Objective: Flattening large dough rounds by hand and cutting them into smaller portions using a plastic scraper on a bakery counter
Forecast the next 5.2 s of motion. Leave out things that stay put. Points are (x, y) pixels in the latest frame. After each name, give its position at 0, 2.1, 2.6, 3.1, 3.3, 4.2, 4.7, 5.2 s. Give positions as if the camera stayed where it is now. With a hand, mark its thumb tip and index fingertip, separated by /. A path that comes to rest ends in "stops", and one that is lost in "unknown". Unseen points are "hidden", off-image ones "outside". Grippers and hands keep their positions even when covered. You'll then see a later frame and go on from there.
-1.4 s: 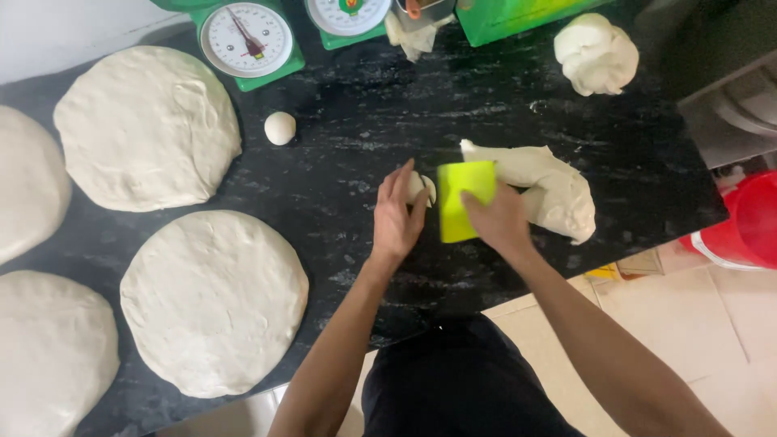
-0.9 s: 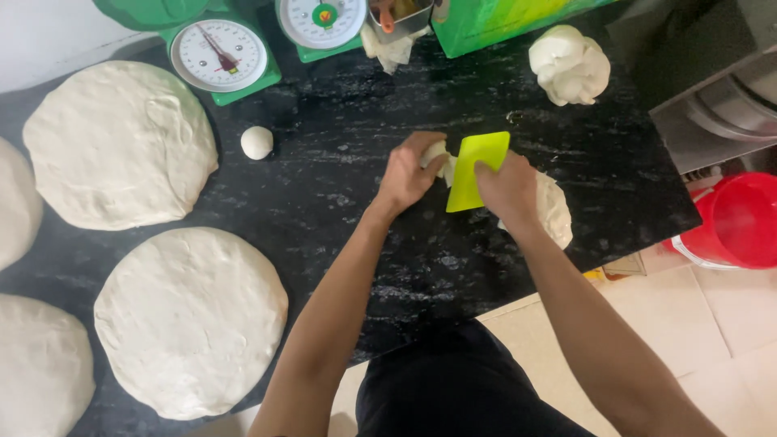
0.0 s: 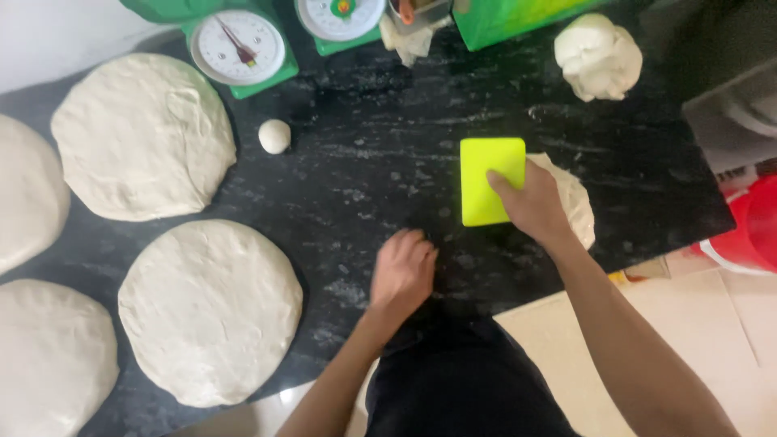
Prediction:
yellow-green plastic dough scraper: (492, 181) (503, 138) (497, 146) (511, 174) (489, 164) (503, 188) (485, 197) (593, 163)
small dough ball: hidden hidden hidden hidden (429, 141) (370, 183) (340, 205) (278, 182)
right hand: (486, 172)/(503, 176) (494, 130)/(513, 142) (485, 139)/(505, 150) (510, 168)/(530, 177) (491, 161)/(508, 174) (492, 179)/(511, 185) (473, 193)/(497, 199) (585, 166)/(602, 160)

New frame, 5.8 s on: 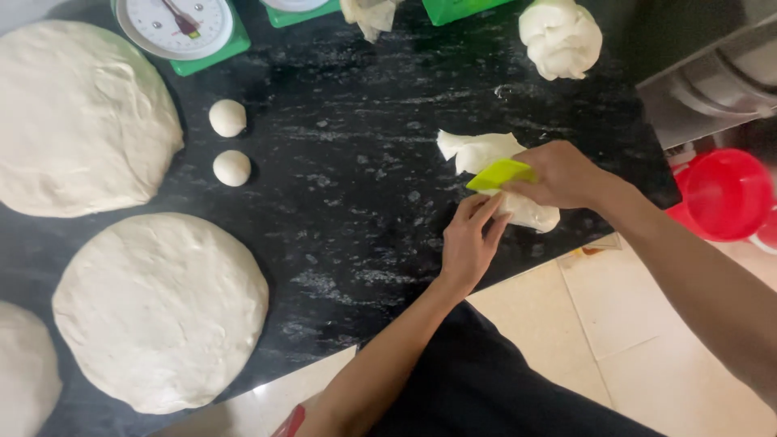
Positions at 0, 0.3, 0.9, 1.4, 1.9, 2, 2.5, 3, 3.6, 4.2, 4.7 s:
yellow-green plastic dough scraper: (501, 176) (490, 181) (504, 192) (453, 204) (405, 195) (406, 198) (468, 172) (454, 169) (441, 191) (415, 203) (425, 176)
small dough ball: hidden hidden hidden (425, 215) (391, 201) (390, 202) (385, 204) (380, 206) (373, 198) (389, 208) hidden
small dough portion: (524, 211) (513, 231) (486, 228) (464, 220) (443, 212) stops
left hand: (507, 217)/(500, 195) (496, 249)/(487, 226) (475, 242)/(465, 211) (417, 224)/(412, 202) (401, 209)/(395, 198) (397, 201)/(391, 196) (406, 184)/(391, 192) (389, 194)/(379, 197) (390, 212)/(376, 183) (402, 213)/(393, 195) (372, 165)/(365, 169)
right hand: (505, 191)/(510, 176) (503, 195)/(514, 184) (502, 199)/(517, 190) (450, 192)/(467, 195) (409, 199)/(423, 190) (409, 190)/(424, 183) (463, 161)/(485, 163) (450, 158)/(472, 159) (433, 180)/(456, 181) (415, 199)/(426, 189) (416, 170)/(436, 169)

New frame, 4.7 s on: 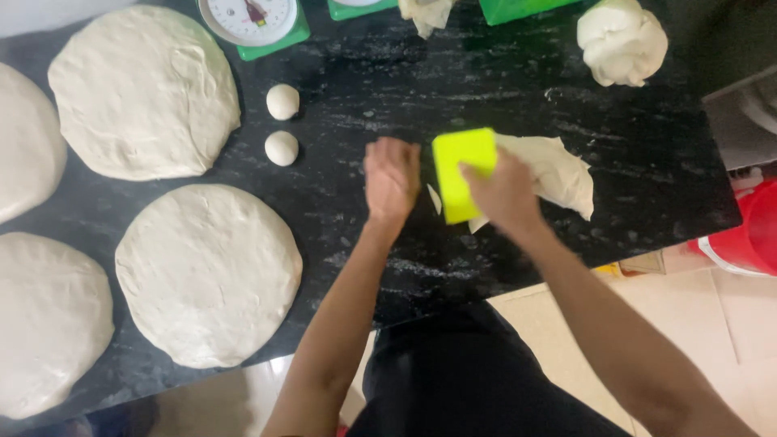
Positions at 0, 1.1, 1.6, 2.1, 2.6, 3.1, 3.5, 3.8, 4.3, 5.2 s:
yellow-green plastic dough scraper: (466, 175) (490, 141) (517, 137) (522, 197) (495, 235) (501, 202) (491, 196) (487, 197) (439, 187) (473, 167)
small dough ball: hidden hidden hidden hidden (478, 254) hidden hidden hidden (431, 213) hidden
small dough portion: (477, 225) (477, 225) (477, 225) (491, 207) (497, 210) stops
left hand: (415, 159)/(408, 162) (369, 127)/(346, 102) unknown
right hand: (458, 168)/(478, 169) (479, 136)/(503, 140) (511, 131)/(536, 134) (522, 184)/(537, 188) (489, 226)/(506, 228) (492, 187)/(515, 194) (481, 184)/(502, 190) (479, 183)/(502, 192) (437, 187)/(453, 183) (457, 160)/(485, 168)

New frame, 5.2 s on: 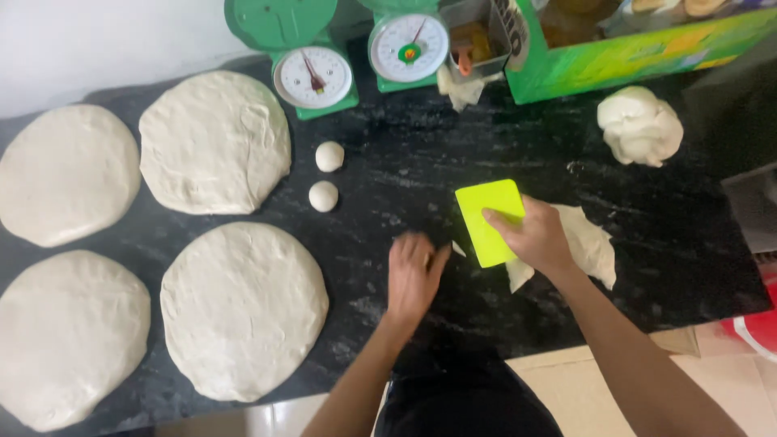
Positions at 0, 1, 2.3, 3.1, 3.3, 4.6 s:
yellow-green plastic dough scraper: (492, 222) (510, 199) (434, 227) (536, 274) (478, 247) (524, 223)
small dough ball: hidden outside (425, 247) (380, 173) stops
small dough portion: (518, 274) (518, 274) (518, 274) hidden hidden (453, 251)
left hand: (450, 250)/(432, 260) outside (432, 256)/(427, 237) (518, 275)/(526, 255) (462, 257)/(467, 238) (466, 288)/(459, 233)
right hand: (477, 215)/(503, 224) (506, 189)/(515, 201) (435, 225)/(447, 214) (529, 262)/(547, 258) (478, 240)/(494, 233) (521, 213)/(537, 215)

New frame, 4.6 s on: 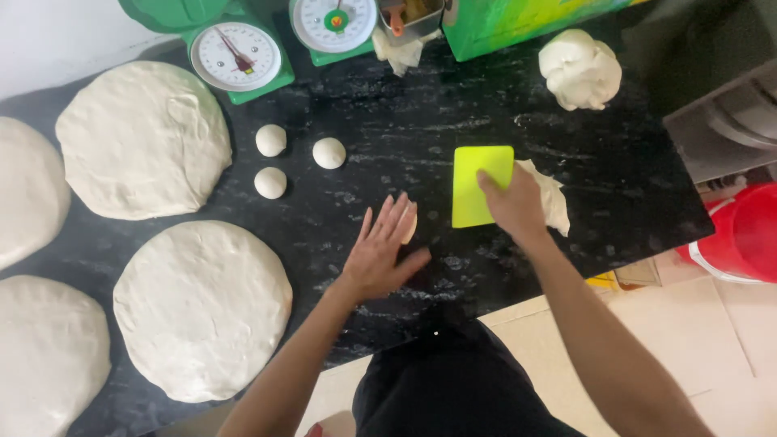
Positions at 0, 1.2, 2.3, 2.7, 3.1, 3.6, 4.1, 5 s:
yellow-green plastic dough scraper: (482, 186) (520, 174) (523, 152) (504, 188) (486, 190) (497, 186) (481, 202) (522, 154)
small dough portion: (408, 223) hidden hidden hidden (464, 209) (428, 218) (394, 227) (309, 107)
left hand: (429, 258)/(416, 204) (457, 181)/(440, 190) outside (410, 38)/(390, 2) (474, 222)/(476, 197) (466, 204)/(449, 212) (416, 234)/(400, 220) (508, 187)/(509, 164)
right hand: (477, 175)/(494, 175) (513, 161)/(528, 172) (516, 149)/(538, 147) (501, 181)/(523, 176) (484, 189)/(502, 183) (490, 179)/(512, 182) (467, 200)/(491, 201) (520, 160)/(537, 148)

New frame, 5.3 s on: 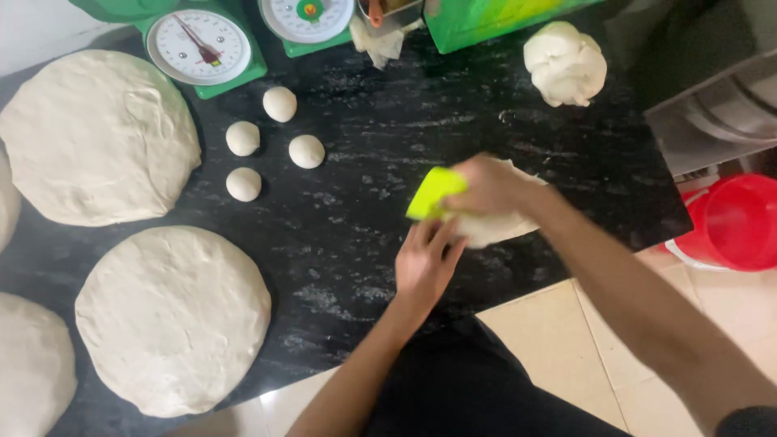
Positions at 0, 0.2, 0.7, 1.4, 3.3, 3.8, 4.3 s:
yellow-green plastic dough scraper: (435, 194) (466, 161) (484, 229) (493, 187) (506, 219) (474, 235) (458, 205)
irregular slab of dough: (500, 216) (489, 226) (474, 231) stops
small dough ball: hidden hidden (455, 233) (389, 247) hidden (429, 250) hidden
left hand: (466, 239)/(456, 223) (461, 245)/(445, 227) (461, 235)/(463, 214) (405, 245)/(383, 231) unknown
right hand: (443, 208)/(457, 198) (467, 162)/(489, 162) (485, 222)/(498, 223) (487, 177)/(504, 176) (498, 215)/(525, 221) (477, 242)/(490, 229) (450, 200)/(468, 199)

